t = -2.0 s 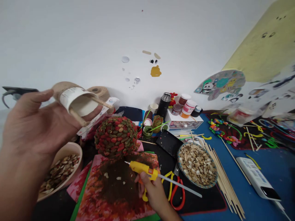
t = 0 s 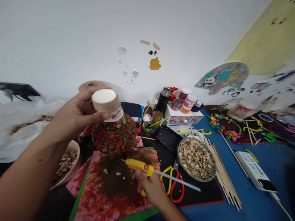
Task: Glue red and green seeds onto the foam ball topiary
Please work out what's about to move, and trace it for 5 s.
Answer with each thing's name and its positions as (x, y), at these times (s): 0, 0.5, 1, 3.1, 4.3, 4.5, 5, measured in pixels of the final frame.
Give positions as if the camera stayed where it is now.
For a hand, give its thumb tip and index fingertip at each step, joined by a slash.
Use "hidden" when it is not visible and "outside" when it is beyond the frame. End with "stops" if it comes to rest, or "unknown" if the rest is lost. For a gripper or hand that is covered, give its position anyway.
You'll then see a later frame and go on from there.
left hand: (112, 116)/(110, 92) (113, 116)/(110, 92) (114, 116)/(111, 93) (111, 116)/(110, 92) (118, 116)/(113, 93) stops
right hand: (136, 168)/(130, 179) (136, 169)/(131, 180) (135, 169)/(129, 179) (132, 172)/(128, 178) (131, 172)/(126, 172) unknown

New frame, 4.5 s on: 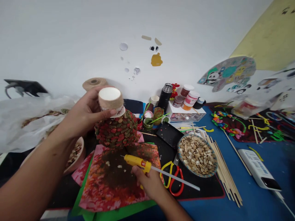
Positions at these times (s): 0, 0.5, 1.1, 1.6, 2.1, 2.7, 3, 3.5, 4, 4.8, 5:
twine-wrapped paper cup with sticks: (112, 102) (111, 103) (111, 104) (112, 103) (113, 103) (109, 103) (108, 103) (107, 103) (107, 103) (105, 101) (106, 102)
yellow hot glue gun: (138, 163) (137, 163) (136, 165) (135, 167) (132, 171) stops
left hand: (118, 112)/(114, 89) (118, 110)/(112, 90) (118, 113)/(112, 92) (121, 110)/(113, 90) (121, 111)/(115, 89) (117, 112)/(110, 89) (116, 113)/(109, 89) (115, 112)/(110, 89) (115, 112)/(110, 91) (112, 111)/(107, 87) (114, 111)/(109, 87)

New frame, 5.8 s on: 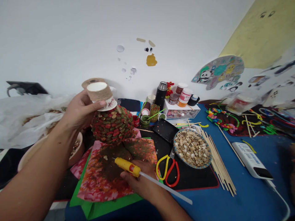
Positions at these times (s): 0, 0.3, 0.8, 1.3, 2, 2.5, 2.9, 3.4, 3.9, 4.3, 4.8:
left hand: (109, 102)/(107, 90) (112, 107)/(113, 94) (111, 107)/(116, 96) (111, 106)/(115, 96) (110, 107)/(115, 98) (111, 105)/(113, 96) (111, 104)/(113, 95) (112, 101)/(112, 92) (108, 104)/(108, 92) stops

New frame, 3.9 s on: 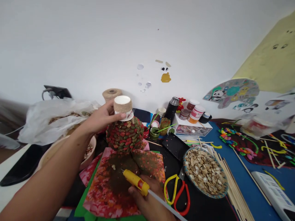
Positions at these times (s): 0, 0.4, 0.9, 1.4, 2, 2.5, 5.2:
twine-wrapped paper cup with sticks: (124, 108) (124, 108) (124, 107) (124, 107) (124, 106) (124, 107) (105, 169)
yellow hot glue gun: (136, 181) (136, 181) (136, 182) (135, 181) (135, 181) (135, 182) (152, 184)
left hand: (128, 115)/(127, 103) (128, 115)/(128, 104) (129, 115)/(128, 104) (129, 114)/(128, 104) (129, 114)/(128, 104) (129, 115)/(129, 105) (108, 170)/(109, 163)
right hand: (128, 187)/(132, 188) (129, 187)/(133, 191) (128, 187)/(133, 191) (127, 188)/(131, 187) (127, 187)/(133, 194) (126, 187)/(134, 195) (148, 186)/(140, 203)

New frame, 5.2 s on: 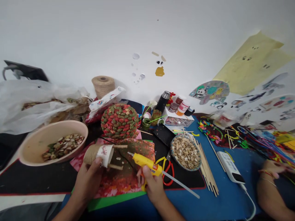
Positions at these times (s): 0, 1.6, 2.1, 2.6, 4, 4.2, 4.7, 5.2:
left hand: (104, 155)/(103, 150) (102, 153)/(102, 147) (101, 153)/(102, 148) (100, 153)/(102, 145) (99, 152)/(101, 146) stops
right hand: (144, 164)/(135, 180) (141, 161)/(138, 179) (142, 162)/(138, 179) (141, 164)/(138, 181) (144, 159)/(136, 178) (143, 158)/(136, 178) (143, 158)/(138, 179) (141, 160)/(137, 181)

